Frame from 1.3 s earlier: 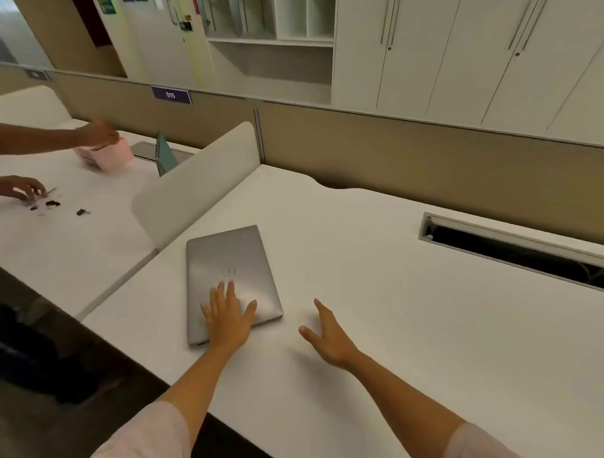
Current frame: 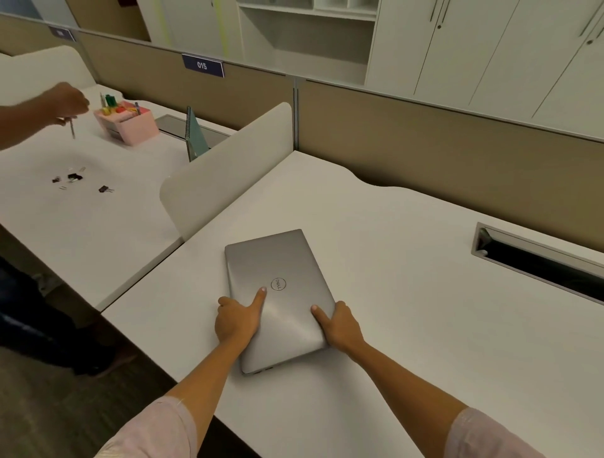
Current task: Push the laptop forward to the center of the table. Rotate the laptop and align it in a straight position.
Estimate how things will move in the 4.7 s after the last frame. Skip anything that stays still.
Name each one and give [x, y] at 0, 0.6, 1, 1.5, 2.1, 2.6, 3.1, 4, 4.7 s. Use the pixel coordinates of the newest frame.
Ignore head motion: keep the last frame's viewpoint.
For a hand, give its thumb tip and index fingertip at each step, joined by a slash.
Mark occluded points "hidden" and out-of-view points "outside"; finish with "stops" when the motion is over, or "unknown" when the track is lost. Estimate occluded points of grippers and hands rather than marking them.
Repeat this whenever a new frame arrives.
silver Dell laptop: [278, 286] [372, 316] [452, 356] [480, 375] [473, 371] [470, 369] [467, 369] [487, 367] [491, 371]
left hand: [264, 289]/[234, 307] [355, 314]/[321, 323] [433, 348]/[391, 347] [458, 361]/[412, 347] [447, 351]/[421, 325] [449, 401]/[443, 361] [436, 457]/[447, 388] [409, 381]/[426, 331] [469, 363]/[427, 381]
right hand: [313, 305]/[331, 311] [411, 354]/[423, 367] [493, 413]/[504, 431] [522, 440]/outside [524, 410]/[544, 421] [515, 343]/[527, 318] [489, 326]/[504, 310] [543, 367]/[583, 381] [537, 366]/[559, 363]

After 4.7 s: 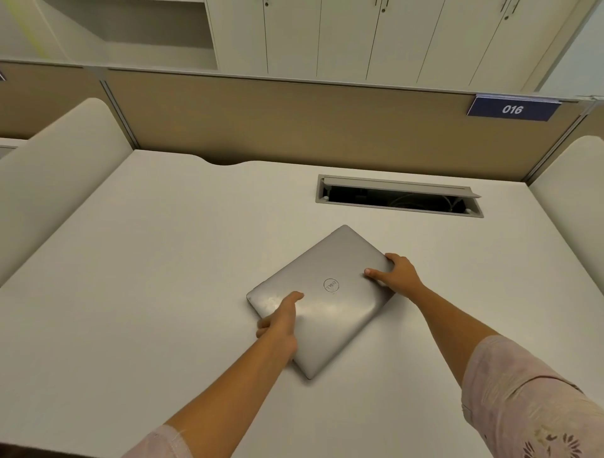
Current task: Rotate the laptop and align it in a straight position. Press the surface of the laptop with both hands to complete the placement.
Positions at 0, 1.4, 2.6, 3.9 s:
left hand: [304, 289]/[282, 318] [303, 256]/[268, 268] [321, 331]/[313, 290] [319, 353]/[314, 319]
right hand: [361, 271]/[381, 263] [373, 293]/[396, 304] [347, 332]/[352, 304] [343, 344]/[349, 311]

